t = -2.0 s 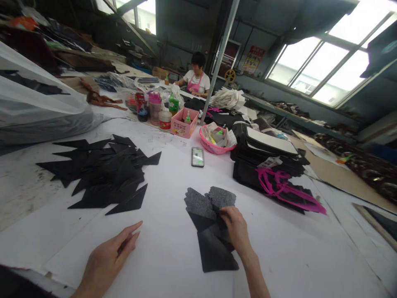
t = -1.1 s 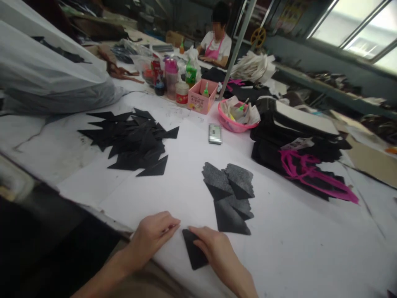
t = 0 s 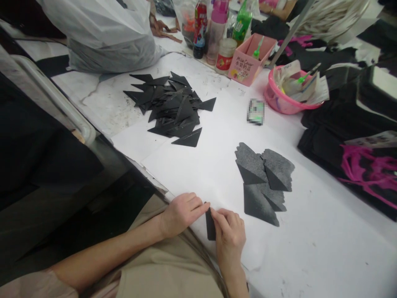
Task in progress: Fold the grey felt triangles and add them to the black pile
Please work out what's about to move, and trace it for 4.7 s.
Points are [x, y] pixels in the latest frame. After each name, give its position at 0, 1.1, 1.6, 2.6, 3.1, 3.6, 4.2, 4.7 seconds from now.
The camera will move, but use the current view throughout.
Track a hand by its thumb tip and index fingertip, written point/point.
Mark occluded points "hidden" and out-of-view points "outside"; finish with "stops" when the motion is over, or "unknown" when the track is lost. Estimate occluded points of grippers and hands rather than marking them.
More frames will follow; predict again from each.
left hand: [203, 209]/[209, 205] [202, 211]/[205, 208] [199, 211]/[207, 206] [202, 215]/[211, 210] [201, 216]/[214, 211] [207, 224]/[219, 217] [214, 228]/[222, 222] [217, 232]/[226, 228]
right hand: [216, 215]/[212, 211] [215, 218]/[209, 209] [213, 212]/[206, 205] [220, 221]/[212, 212] [230, 231]/[220, 224] [234, 238]/[226, 230] [236, 241]/[231, 237] [239, 243]/[231, 236]

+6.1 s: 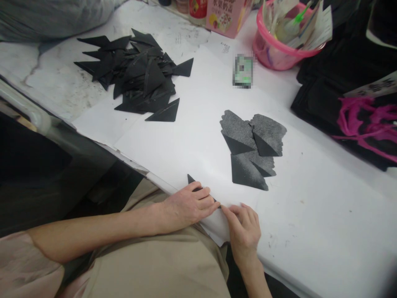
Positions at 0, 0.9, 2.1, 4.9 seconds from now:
dark grey felt triangle: [203, 196] [202, 196] [198, 196] [148, 96]
left hand: [208, 207]/[219, 204] [201, 205]/[211, 199] [180, 183]/[192, 181] unknown
right hand: [231, 213]/[223, 207] [220, 211]/[217, 200] [219, 209]/[220, 201] unknown

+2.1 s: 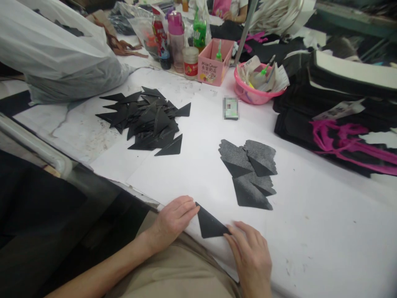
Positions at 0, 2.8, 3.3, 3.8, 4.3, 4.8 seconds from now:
dark grey felt triangle: [209, 224] [160, 138] stops

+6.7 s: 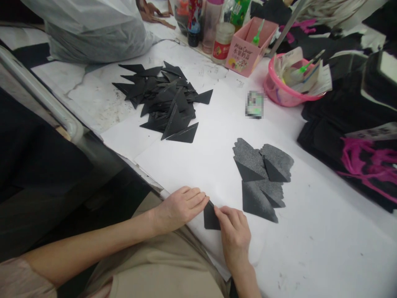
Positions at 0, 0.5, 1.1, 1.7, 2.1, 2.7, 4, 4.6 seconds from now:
dark grey felt triangle: [212, 217] [212, 218] [214, 218] [217, 219] [219, 219] [218, 218] [216, 216] [214, 214]
left hand: [202, 207]/[209, 201] [203, 208]/[211, 203] [203, 212]/[214, 206] [211, 219]/[219, 214] [214, 221]/[224, 216] [221, 227]/[229, 223] [221, 230]/[233, 227] [221, 232]/[234, 229]
right hand: [221, 216]/[215, 208] [222, 218]/[214, 207] [228, 224]/[221, 216] [234, 230]/[228, 222] [236, 233]/[231, 225] [239, 235]/[232, 228] [243, 241]/[235, 231] [242, 242]/[237, 229]

